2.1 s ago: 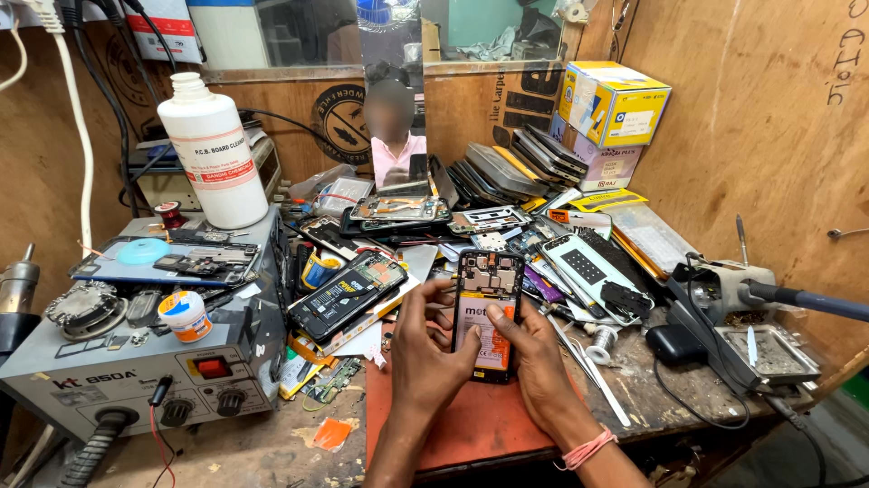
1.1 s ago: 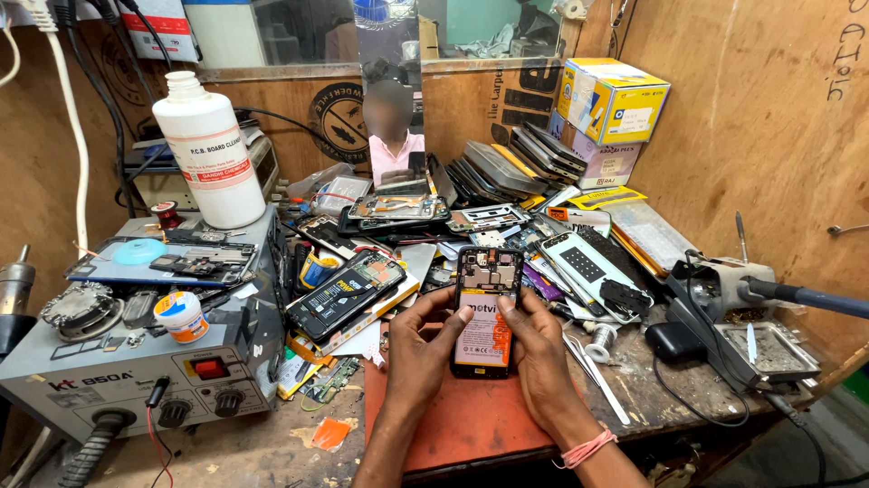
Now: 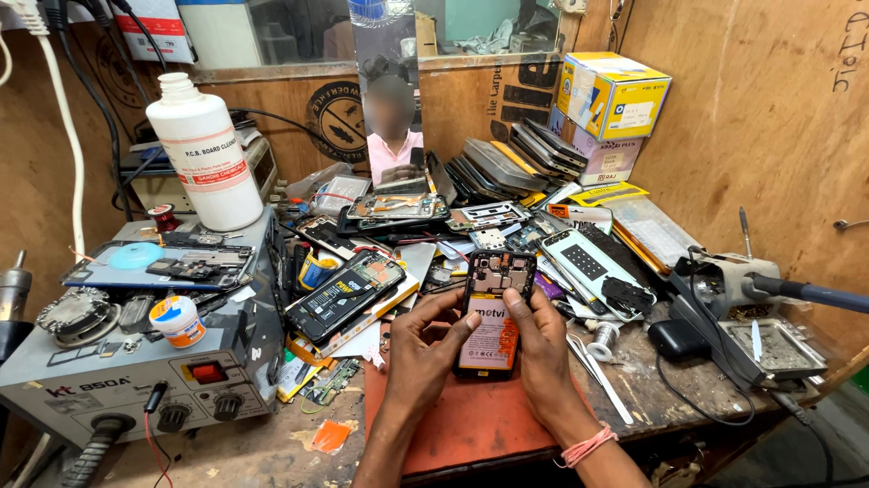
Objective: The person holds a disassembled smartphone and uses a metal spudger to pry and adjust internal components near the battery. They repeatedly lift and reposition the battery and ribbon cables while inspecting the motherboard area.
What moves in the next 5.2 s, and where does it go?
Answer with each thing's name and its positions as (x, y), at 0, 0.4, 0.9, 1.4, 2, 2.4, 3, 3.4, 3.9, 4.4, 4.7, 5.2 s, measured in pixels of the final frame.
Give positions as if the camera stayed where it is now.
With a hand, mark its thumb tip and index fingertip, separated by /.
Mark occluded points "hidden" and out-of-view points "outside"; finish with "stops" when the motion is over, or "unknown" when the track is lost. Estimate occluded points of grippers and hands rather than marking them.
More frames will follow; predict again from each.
opened smartphone with orange and white battery: (493, 316) (490, 314) (492, 314) (492, 315) (494, 316) (495, 317) (491, 318) (482, 313) (475, 305) stops
left hand: (478, 321)/(473, 292) (472, 317)/(467, 290) (476, 319)/(472, 292) (475, 319)/(469, 290) (476, 320)/(470, 292) (480, 323)/(475, 293) (475, 322)/(471, 297) (461, 314)/(467, 299) (453, 311)/(459, 297) (468, 330)/(466, 313) (465, 334)/(466, 310) (463, 329)/(465, 317)
right hand: (512, 293)/(494, 290) (507, 298)/(492, 288) (513, 299)/(496, 292) (507, 300)/(493, 292) (515, 297)/(495, 292) (519, 297)/(497, 293) (510, 301)/(493, 294) (501, 302)/(484, 294) (488, 321)/(478, 307) (498, 319)/(486, 298) (496, 326)/(485, 297) (496, 328)/(484, 299)

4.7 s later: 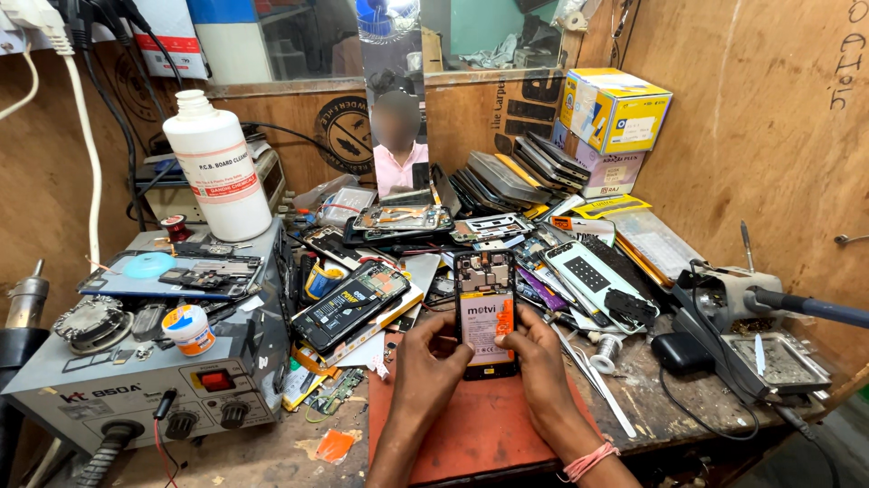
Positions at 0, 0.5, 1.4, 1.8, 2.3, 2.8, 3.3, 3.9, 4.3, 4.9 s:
opened smartphone with orange and white battery: (486, 314) (484, 317) (474, 317) (479, 316) (480, 317) (478, 319) (468, 313) (465, 320) (473, 322) (476, 341)
left hand: (468, 346)/(470, 322) (466, 341)/(468, 330) (454, 336)/(454, 327) (470, 350)/(465, 320) (468, 354)/(466, 321) (465, 354)/(466, 324) (457, 338)/(454, 315) (450, 327)/(450, 313) (441, 324)/(441, 312) (460, 338)/(450, 321)
right hand: (500, 339)/(488, 310) (499, 341)/(488, 312) (501, 345)/(495, 314) (502, 349)/(497, 323) (504, 348)/(496, 317) (503, 344)/(497, 320) (488, 340)/(496, 311) (486, 336)/(492, 302) (503, 322)/(511, 307) (513, 318)/(505, 308)

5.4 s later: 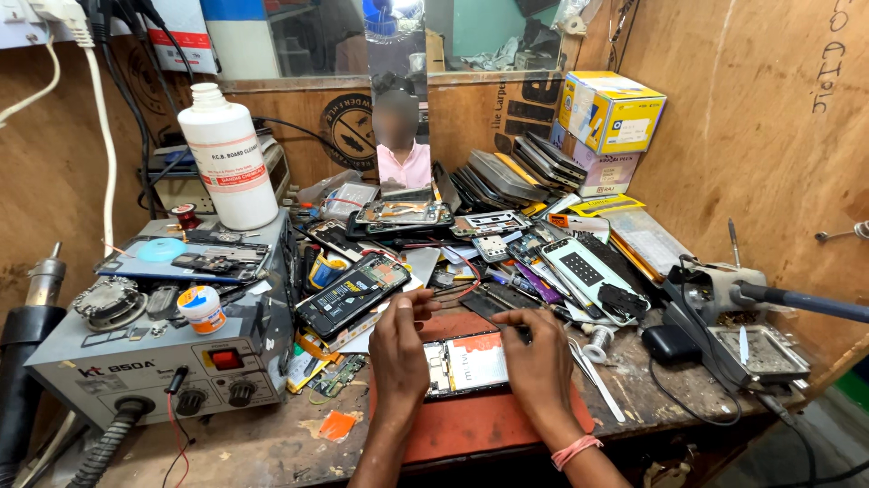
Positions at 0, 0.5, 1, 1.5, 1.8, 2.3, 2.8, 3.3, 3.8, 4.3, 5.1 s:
opened smartphone with orange and white battery: (468, 363) (477, 364) (479, 375) (477, 376) (461, 370) (453, 374) (448, 374) (450, 373) stops
tweezer-like metal spudger: (596, 381) (576, 356) (558, 334) (541, 325) (517, 335) (475, 352) (461, 363) (464, 361) (468, 367) (468, 371) (456, 392)
left hand: (401, 296)/(429, 293) (464, 328)/(463, 314) (497, 370)/(479, 327) (494, 412)/(468, 340) (481, 402)/(453, 335) (453, 407)/(423, 329) (403, 357)/(406, 341) (401, 368)/(417, 371) stops
right hand: (510, 328)/(503, 321) (551, 326)/(558, 314) (571, 349)/(581, 345) (566, 300)/(573, 298) (509, 316)/(507, 315) (478, 361)/(470, 340) (453, 368)/(446, 354) (457, 371)/(454, 360) (454, 380)/(455, 368) (457, 380)/(459, 370) (452, 394)/(450, 382)

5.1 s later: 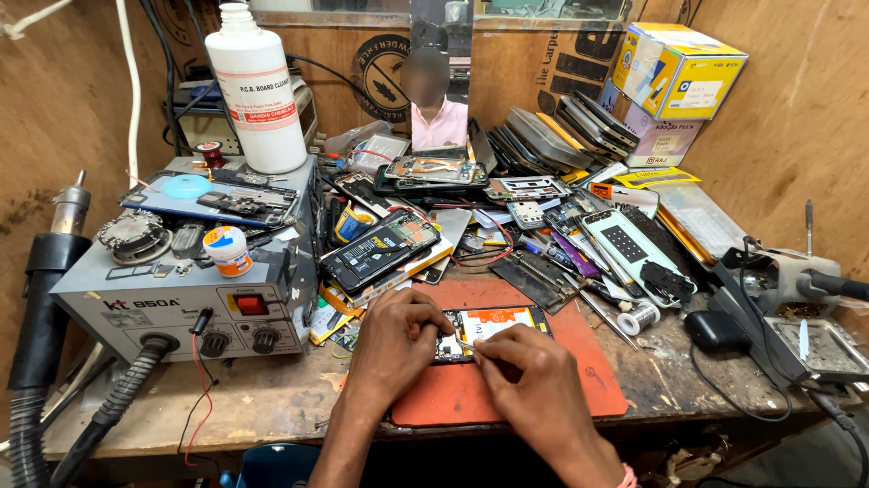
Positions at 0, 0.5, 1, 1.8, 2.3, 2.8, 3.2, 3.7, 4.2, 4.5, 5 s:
opened smartphone with orange and white battery: (485, 333) (487, 335) (485, 334) (481, 334) (482, 333) (483, 334) (483, 335) (486, 331) (485, 332) (488, 332) (491, 315)
tweezer-like metal spudger: (489, 357) (505, 360) (523, 300) (510, 304) (510, 305) (510, 305) (510, 306) (525, 285) hidden hidden hidden
left hand: (431, 325)/(445, 331) (430, 326)/(445, 331) (439, 327)/(447, 331) (443, 331)/(450, 334) (443, 333)/(451, 329) (445, 338)/(451, 335) (442, 339)/(451, 340) (446, 329)/(452, 327) (470, 360)/(455, 281) (467, 342)/(458, 265) (469, 316)/(468, 293)
right hand: (482, 357)/(481, 345) (483, 345)/(485, 332) (484, 334)/(519, 298) (472, 346)/(505, 306) (472, 346)/(504, 306) (472, 347)/(507, 305) (474, 348)/(505, 308) (536, 304)/(533, 284) (504, 325)/(504, 275) (499, 336)/(505, 295) (507, 320)/(518, 285)

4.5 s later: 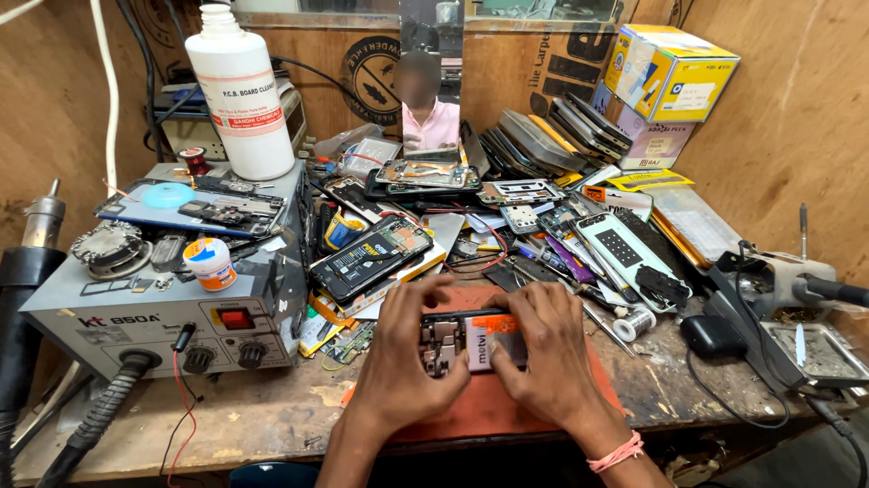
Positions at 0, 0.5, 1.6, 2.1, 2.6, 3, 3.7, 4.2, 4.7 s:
opened smartphone with orange and white battery: (481, 343) (484, 324) (486, 326) (485, 327) (484, 328) (485, 327) (484, 331) stops
left hand: (460, 354)/(449, 276) (462, 326)/(461, 302) (461, 326)/(456, 308) (460, 325)/(454, 301) (460, 329)/(454, 303) (459, 333)/(453, 302) (463, 328)/(454, 303) (457, 325)/(452, 308) (465, 314)/(454, 300)
right hand: (492, 347)/(498, 305) (500, 330)/(511, 294) (498, 333)/(506, 294) (498, 332)/(504, 292) (498, 334)/(502, 292) (498, 333)/(502, 292) (499, 336)/(500, 293) (509, 328)/(509, 291) (532, 302)/(522, 300)

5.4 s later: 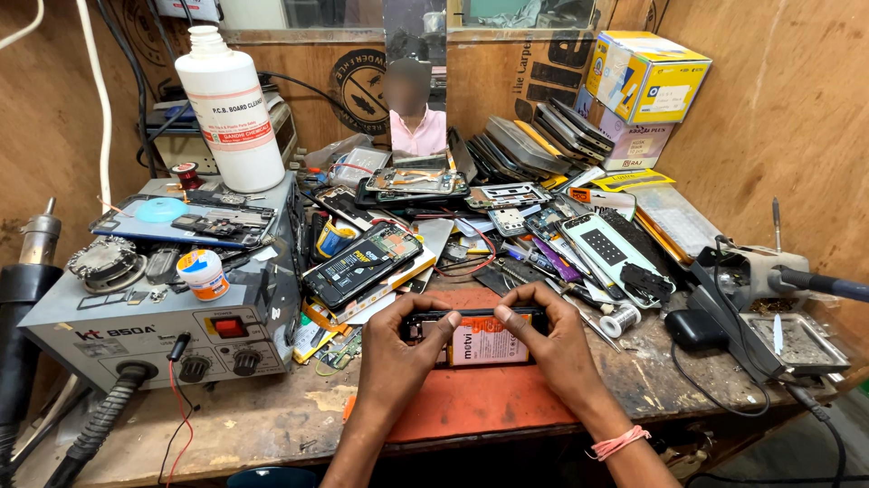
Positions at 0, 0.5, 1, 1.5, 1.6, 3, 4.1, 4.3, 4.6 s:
opened smartphone with orange and white battery: (475, 338) (476, 339) (475, 337) (473, 337) (473, 337) (475, 342) (477, 355) (476, 354) (474, 344)
left hand: (455, 319)/(447, 313) (459, 321)/(449, 315) (459, 320)/(450, 314) (454, 317)/(448, 313) (454, 317)/(448, 313) (451, 316)/(447, 312) (478, 386)/(469, 308) (467, 387)/(471, 310) (463, 339)/(448, 285)
right hand: (498, 312)/(502, 312) (486, 324)/(495, 319) (507, 315)/(497, 318) (521, 312)/(493, 307) (520, 313)/(494, 307) (512, 313)/(499, 298) (521, 314)/(531, 309) (529, 299)/(539, 292) (534, 294)/(533, 296)

